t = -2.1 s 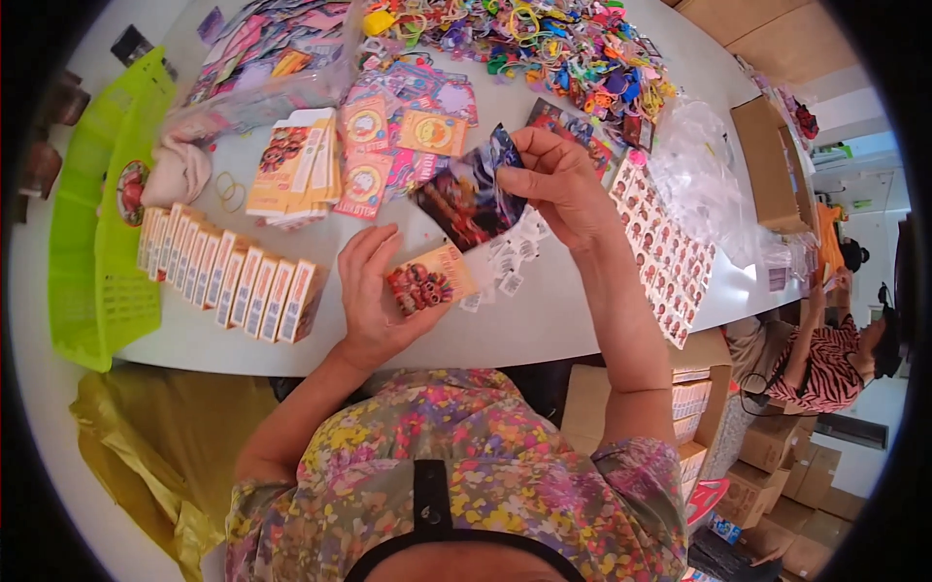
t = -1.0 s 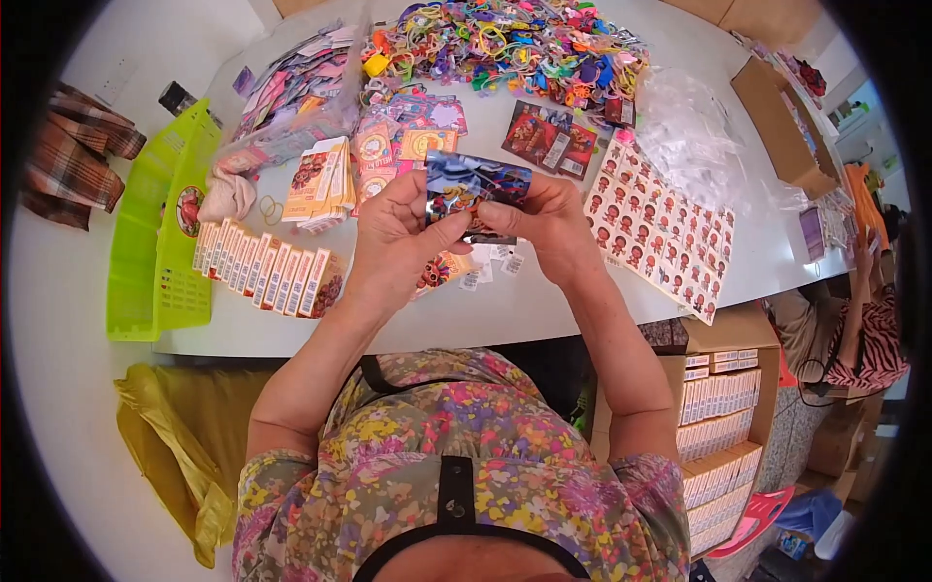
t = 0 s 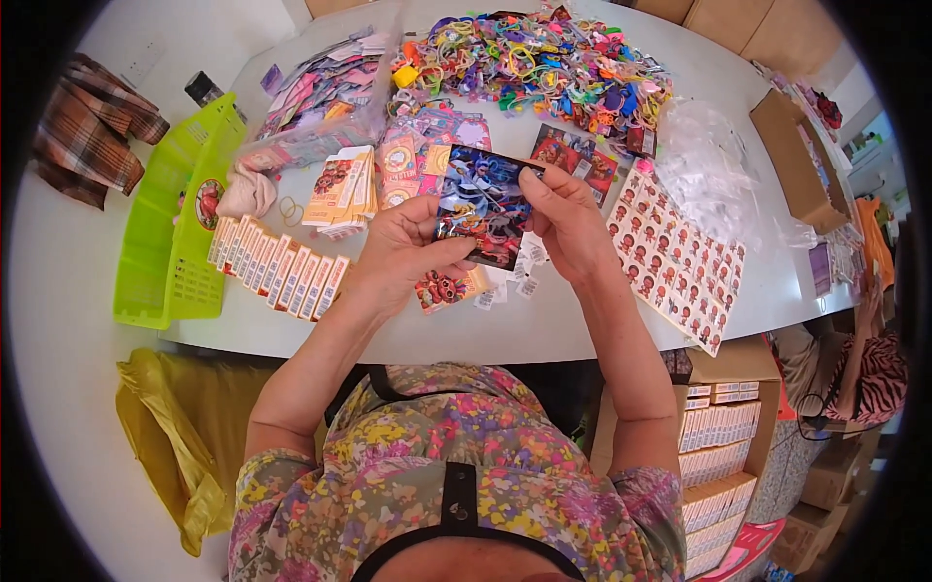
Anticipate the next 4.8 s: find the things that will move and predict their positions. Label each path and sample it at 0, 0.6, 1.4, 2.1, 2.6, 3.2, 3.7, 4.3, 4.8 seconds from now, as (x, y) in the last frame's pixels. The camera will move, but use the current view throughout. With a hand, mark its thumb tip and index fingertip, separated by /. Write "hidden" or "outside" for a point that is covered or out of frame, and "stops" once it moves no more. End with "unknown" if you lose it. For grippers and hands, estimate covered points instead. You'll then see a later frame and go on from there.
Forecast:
dark printed foil packet: (485, 207) (483, 238) (528, 77) (498, 200) (489, 240) (468, 258) (485, 264) (466, 255) hidden
left hand: (468, 243)/(468, 210) (464, 253)/(463, 235) (435, 283)/(427, 271) (452, 305)/(439, 247) (471, 301)/(445, 255) (458, 298)/(433, 254) (457, 305)/(438, 258) (466, 299)/(433, 254) (471, 295)/(428, 249)
right hand: (521, 177)/(500, 174) (491, 242)/(484, 227) (531, 82)/(532, 75) (515, 195)/(509, 176) (498, 241)/(495, 221) (485, 258)/(480, 249) (493, 266)/(484, 256) (478, 250)/(469, 229) (476, 273)/(499, 239)

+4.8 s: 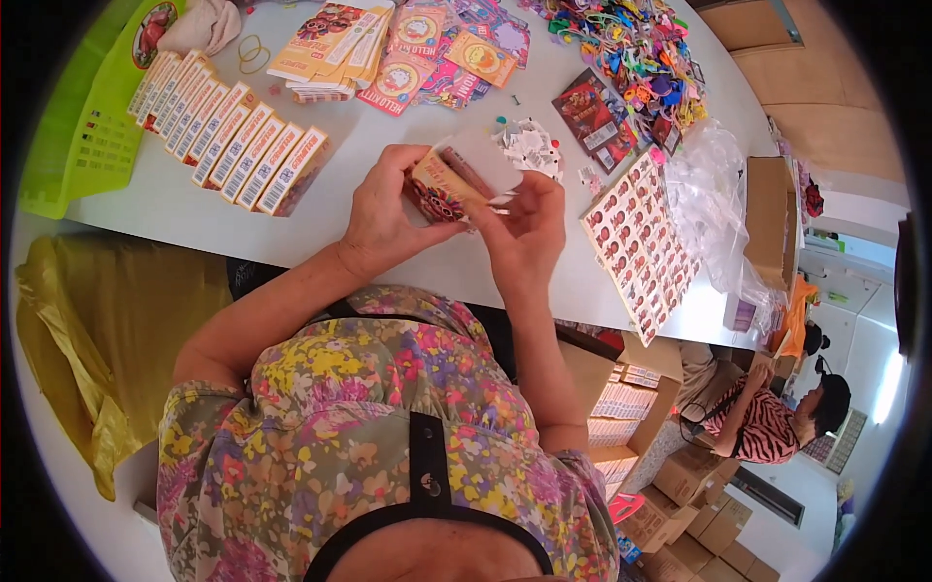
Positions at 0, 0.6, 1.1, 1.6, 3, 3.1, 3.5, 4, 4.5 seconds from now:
small orange cartoon box: (446, 189) (431, 265) (431, 272) (432, 279) hidden hidden hidden hidden hidden
row of small orange boxes: (223, 132) (223, 132) (223, 132) (223, 132) (223, 132) (223, 132) (268, 157) (290, 157) (290, 168)
left hand: (458, 219)/(428, 151) (420, 242)/(424, 214) (431, 228)/(432, 218) (422, 279)/(427, 258) (170, 81)/(153, 73) (177, 81)/(154, 83) (200, 92)/(182, 94) (201, 170)/(162, 145) (207, 181)/(167, 175)
right hand: (480, 200)/(521, 172) (467, 241)/(471, 223) (464, 246)/(460, 239) (452, 283)/(457, 259) (344, 238)/(352, 207) (338, 228)/(350, 197) (357, 199)/(358, 204) (413, 200)/(435, 149) (416, 212)/(436, 175)

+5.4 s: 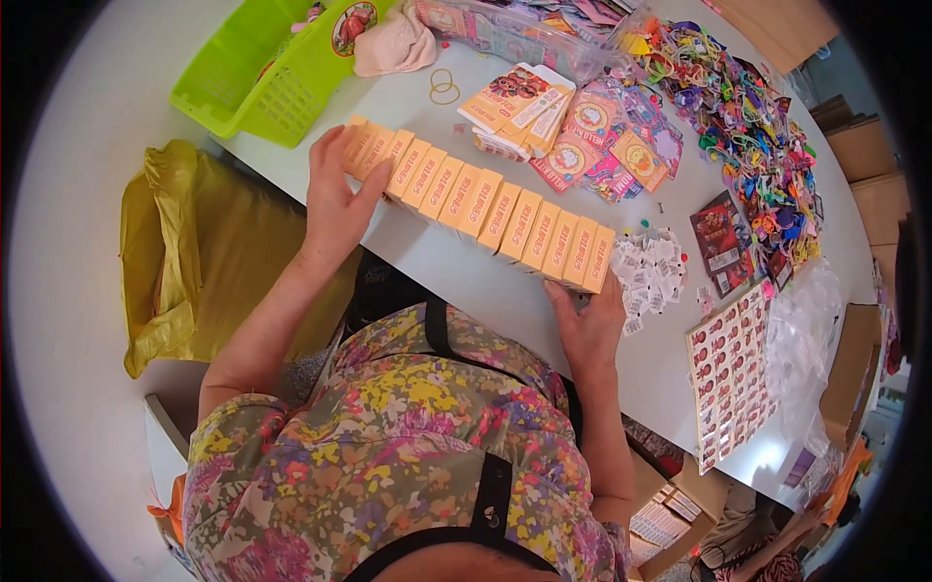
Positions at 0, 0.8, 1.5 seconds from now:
row of small orange boxes: (475, 204) (486, 207) (450, 217)
left hand: (392, 172)/(343, 128) (446, 196)/(353, 128) (365, 149)/(360, 141)
right hand: (554, 282)/(580, 256) (529, 271)/(590, 231) (563, 246)/(572, 270)

